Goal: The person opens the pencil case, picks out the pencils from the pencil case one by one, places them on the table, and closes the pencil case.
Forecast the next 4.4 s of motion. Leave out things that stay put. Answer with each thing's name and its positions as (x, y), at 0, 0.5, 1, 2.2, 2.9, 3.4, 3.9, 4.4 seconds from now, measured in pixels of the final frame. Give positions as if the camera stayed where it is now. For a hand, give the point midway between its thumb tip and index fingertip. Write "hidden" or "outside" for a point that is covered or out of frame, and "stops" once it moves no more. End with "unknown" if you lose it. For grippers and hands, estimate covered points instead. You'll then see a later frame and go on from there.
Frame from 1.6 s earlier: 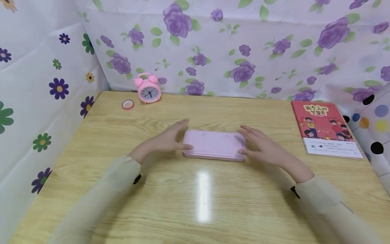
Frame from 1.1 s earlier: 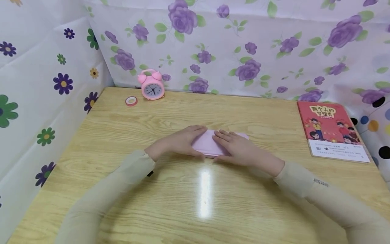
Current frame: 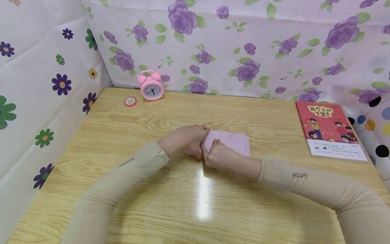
pink pencil case: (219, 144) (218, 145) (217, 145) (217, 142) (218, 134) stops
left hand: (203, 143) (203, 142) (203, 142) (185, 137) (193, 139) (192, 141) (195, 142) (196, 143)
right hand: (204, 148) (206, 149) (222, 146) (228, 125) (229, 107) (229, 107) (228, 108) (222, 118)

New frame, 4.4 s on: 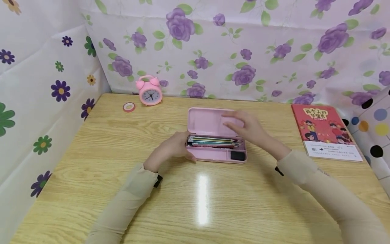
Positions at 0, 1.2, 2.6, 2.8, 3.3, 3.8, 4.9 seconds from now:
red striped pencil: (215, 146) (215, 145) (261, 168) stops
right hand: (221, 121) (207, 149) (253, 160) (252, 160) (251, 146) (225, 138) (217, 141)

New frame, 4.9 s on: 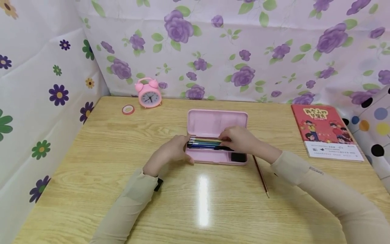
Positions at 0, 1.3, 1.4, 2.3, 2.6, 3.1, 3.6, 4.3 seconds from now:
yellow striped pencil: (216, 140) (270, 168) (269, 168) (265, 170) stops
green striped pencil: hidden hidden hidden (216, 143) (216, 143) (216, 143) (215, 143) (227, 144)
right hand: (217, 143) (265, 172) (264, 170) (249, 145) (231, 141) (215, 145) (215, 145) (230, 148)

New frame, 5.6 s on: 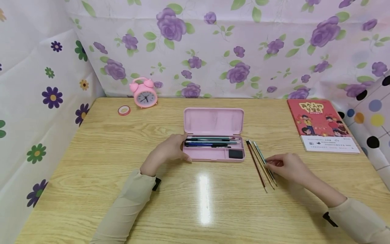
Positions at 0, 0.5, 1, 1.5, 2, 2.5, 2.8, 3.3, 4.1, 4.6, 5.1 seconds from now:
teal pencil: hidden hidden hidden (212, 140) (212, 141) (214, 141) (231, 141) (272, 153) (273, 167) stops
right hand: (261, 162) (260, 146) (229, 140) (215, 144) (213, 144) (219, 145) (234, 145) (268, 156) (268, 165) (264, 151) (236, 139)

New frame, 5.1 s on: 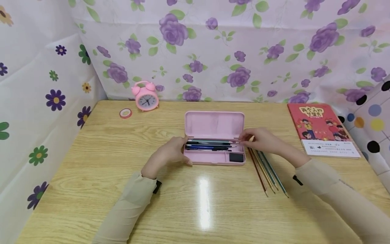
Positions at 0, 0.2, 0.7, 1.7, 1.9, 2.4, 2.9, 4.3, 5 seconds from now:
teal pencil: (213, 142) (213, 142) (212, 143) (220, 142) (238, 144) (275, 155) (279, 165) (273, 166) (273, 166)
right hand: (237, 142) (224, 142) (212, 145) (221, 144) (236, 145) (271, 155) (273, 162) (231, 144) (226, 146)

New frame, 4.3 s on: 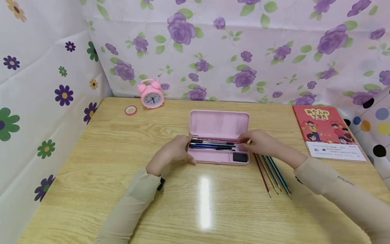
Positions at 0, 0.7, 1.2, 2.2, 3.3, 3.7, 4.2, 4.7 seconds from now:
dark striped pencil: (218, 141) (218, 141) (217, 142) (218, 145) (289, 164) (288, 171) stops
right hand: (235, 144) (230, 146) (228, 145) (227, 147) (292, 173) (283, 174) (282, 170) (268, 152)

